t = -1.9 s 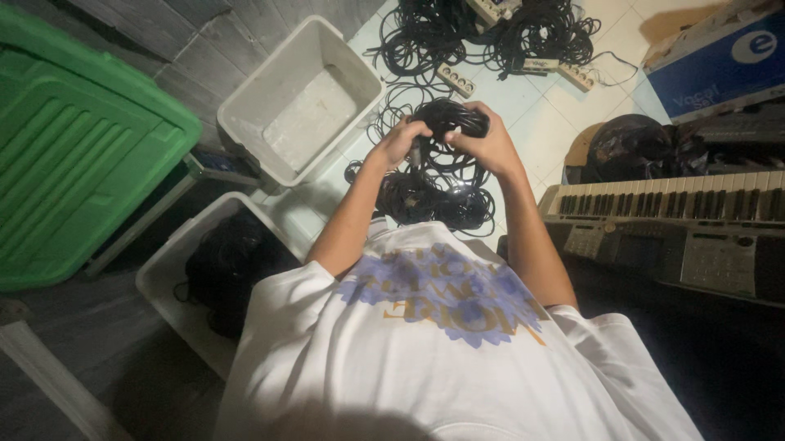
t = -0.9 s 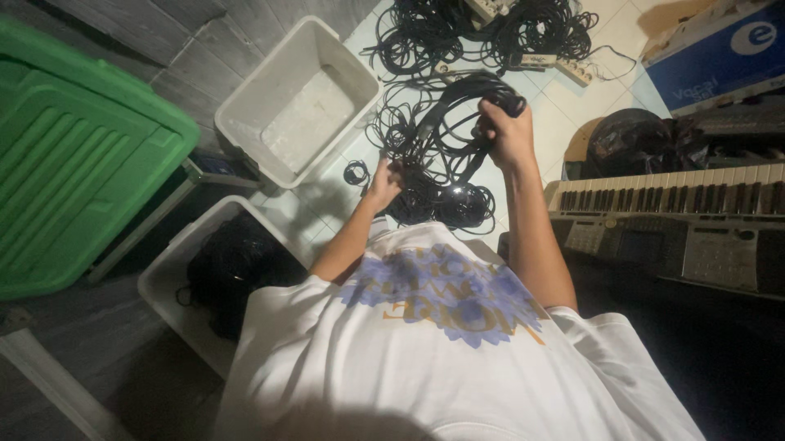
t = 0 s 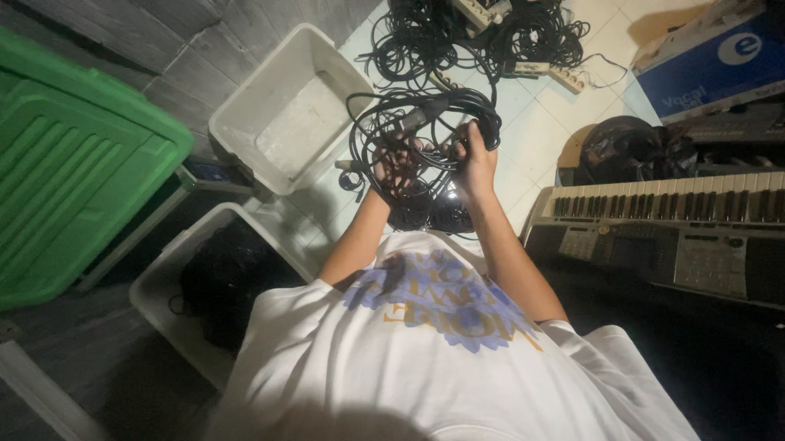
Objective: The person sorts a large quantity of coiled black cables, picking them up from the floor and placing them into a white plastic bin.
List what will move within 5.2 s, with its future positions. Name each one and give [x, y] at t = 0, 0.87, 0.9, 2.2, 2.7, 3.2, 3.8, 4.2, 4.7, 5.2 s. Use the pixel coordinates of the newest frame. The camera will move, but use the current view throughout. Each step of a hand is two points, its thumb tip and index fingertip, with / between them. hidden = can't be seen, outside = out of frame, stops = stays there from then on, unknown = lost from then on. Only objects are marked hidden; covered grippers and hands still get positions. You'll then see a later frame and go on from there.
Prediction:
black coiled cable with silver connector: [427, 141] [416, 143] [416, 143] [430, 142] [415, 146] [416, 145] [419, 143] [422, 154] [431, 158] [430, 163]
left hand: [389, 131]/[404, 129] [387, 129]/[396, 141] [387, 131]/[397, 140] [350, 163]/[391, 151] [393, 172]/[402, 150] [401, 155]/[406, 157] [387, 126]/[405, 143] [389, 155]/[400, 163] [354, 140]/[372, 150] [391, 138]/[399, 157]
right hand: [474, 125]/[470, 129] [449, 143]/[446, 151] [448, 144]/[445, 153] [470, 136]/[473, 129] [435, 154]/[435, 152] [437, 150]/[443, 142] [445, 155]/[438, 145] [440, 141]/[449, 150] [457, 146]/[465, 151] [458, 153]/[459, 155]

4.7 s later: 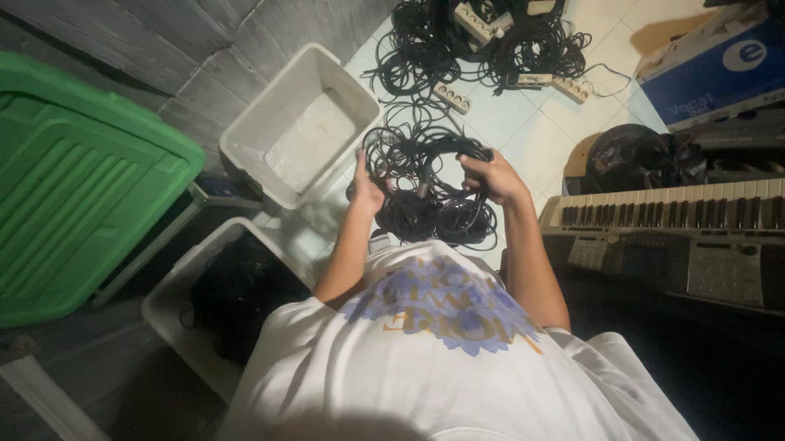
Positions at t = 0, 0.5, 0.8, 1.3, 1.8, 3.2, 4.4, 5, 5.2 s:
black coiled cable with silver connector: [435, 169] [435, 174] [422, 174] [410, 179] [407, 178] [420, 182] [422, 178] [415, 198] [413, 206]
left hand: [360, 152]/[377, 162] [397, 150]/[405, 169] [405, 155]/[417, 166] [402, 155]/[419, 166] [391, 150]/[414, 161] [412, 170]/[413, 161] [402, 167]/[417, 163] [402, 195]/[406, 186] [401, 200]/[400, 190]
right hand: [461, 157]/[469, 163] [462, 164]/[464, 166] [440, 169]/[445, 173] [426, 173]/[426, 168] [433, 172]/[428, 167] [429, 178]/[425, 173] [422, 166]/[447, 149] [430, 182]/[421, 177] [428, 182]/[421, 179]

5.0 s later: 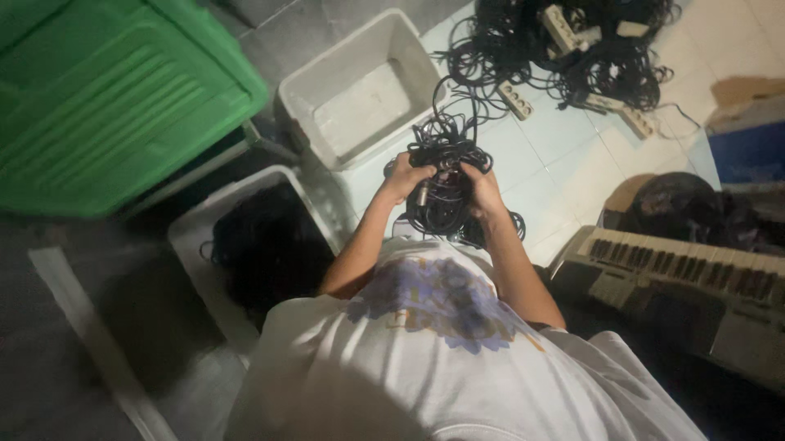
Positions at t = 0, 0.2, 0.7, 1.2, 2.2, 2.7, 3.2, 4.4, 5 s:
black coiled cable with silver connector: [444, 178] [440, 185] [422, 209] [363, 233] [211, 279] [166, 275] [170, 273] [228, 262] [239, 259]
left hand: [432, 171]/[438, 164] [430, 176]/[432, 166] [409, 199]/[414, 195] [342, 229]/[345, 222] [199, 279]/[185, 279] [125, 293]/[126, 297] [132, 293]/[145, 302] [218, 259]/[209, 274] [222, 260]/[213, 271]
right hand: [463, 165]/[456, 157] [462, 164]/[455, 160] [426, 194]/[423, 186] [363, 215]/[364, 208] [190, 260]/[189, 263] [155, 261]/[153, 260] [166, 257]/[162, 258] [208, 264]/[202, 249] [219, 261]/[214, 242]

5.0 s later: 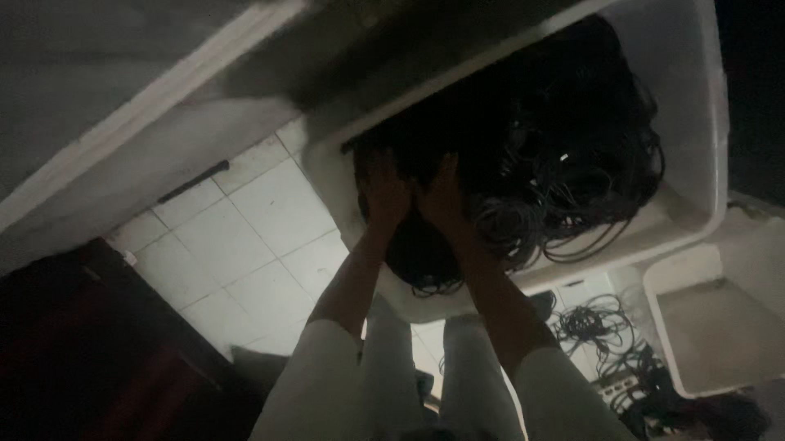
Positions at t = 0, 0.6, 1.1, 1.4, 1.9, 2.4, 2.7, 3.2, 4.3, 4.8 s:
black coiled cable with silver connector: [417, 225] [433, 234] [441, 227] [438, 238] [412, 259] hidden hidden hidden hidden hidden
left hand: [411, 176]/[387, 149] [451, 258]/[444, 202] [456, 257]/[447, 197] [458, 262]/[447, 207] [445, 293]/[436, 249] outside outside outside outside outside
right hand: [411, 179]/[450, 151] [441, 239]/[503, 207] [441, 241]/[507, 215] [446, 241]/[504, 219] [470, 283]/[506, 254] outside outside outside outside outside

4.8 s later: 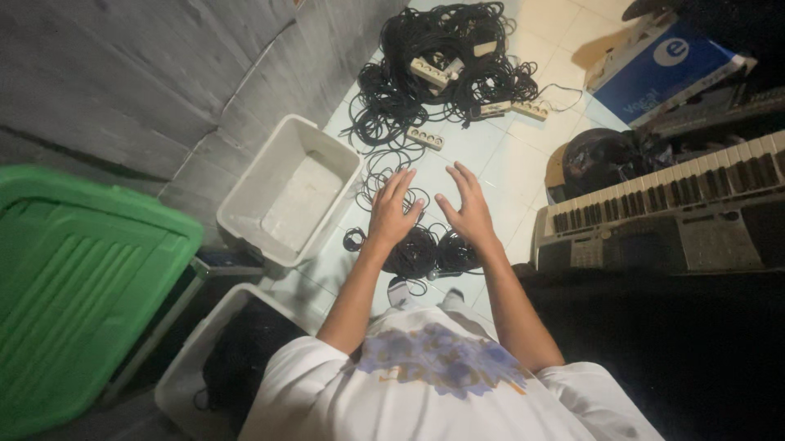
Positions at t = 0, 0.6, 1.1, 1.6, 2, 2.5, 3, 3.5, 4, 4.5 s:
black coiled cable: [416, 252] [416, 252] [416, 252] [416, 252] [416, 252] [465, 211] [472, 215] [467, 221] [475, 189] [484, 139]
left hand: [421, 202]/[413, 170] [414, 194]/[408, 167] [455, 152]/[446, 130] [456, 176]/[447, 159] [446, 188]/[440, 175] [460, 212]/[452, 205] [467, 210]/[456, 208] [473, 206]/[470, 210] [474, 178]/[464, 168] [480, 150]/[471, 142]
right hand: [437, 198]/[449, 168] [453, 172]/[464, 146] [479, 139]/[486, 115] [478, 146]/[480, 130] [467, 176]/[468, 163] [466, 201]/[466, 194] [460, 211]/[465, 199] [465, 221]/[466, 221] [483, 183]/[485, 185] [497, 139]/[496, 139]

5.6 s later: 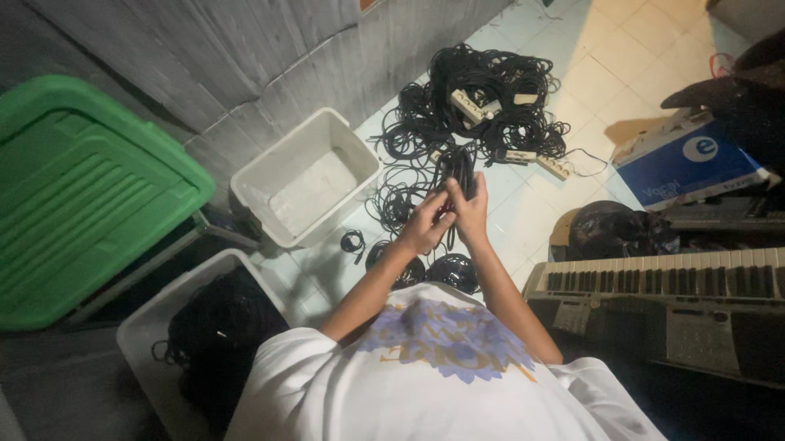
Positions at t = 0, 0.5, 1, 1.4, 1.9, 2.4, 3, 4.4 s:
black coiled cable: [455, 184] [441, 192] [442, 199] [444, 200] [431, 206] [419, 208] [425, 206] [430, 204]
left hand: [453, 215]/[452, 192] [423, 219]/[419, 190] [411, 224]/[405, 211] [404, 210]/[407, 217] [409, 188]/[419, 186] [416, 208]/[407, 202] [439, 212]/[433, 203] [413, 208]/[412, 194]
right hand: [450, 181]/[458, 178] [459, 179]/[455, 176] [470, 177]/[459, 177] [455, 191]/[460, 182] [432, 209]/[438, 192] [432, 207]/[427, 202] [441, 199]/[439, 194] [454, 206]/[450, 196]

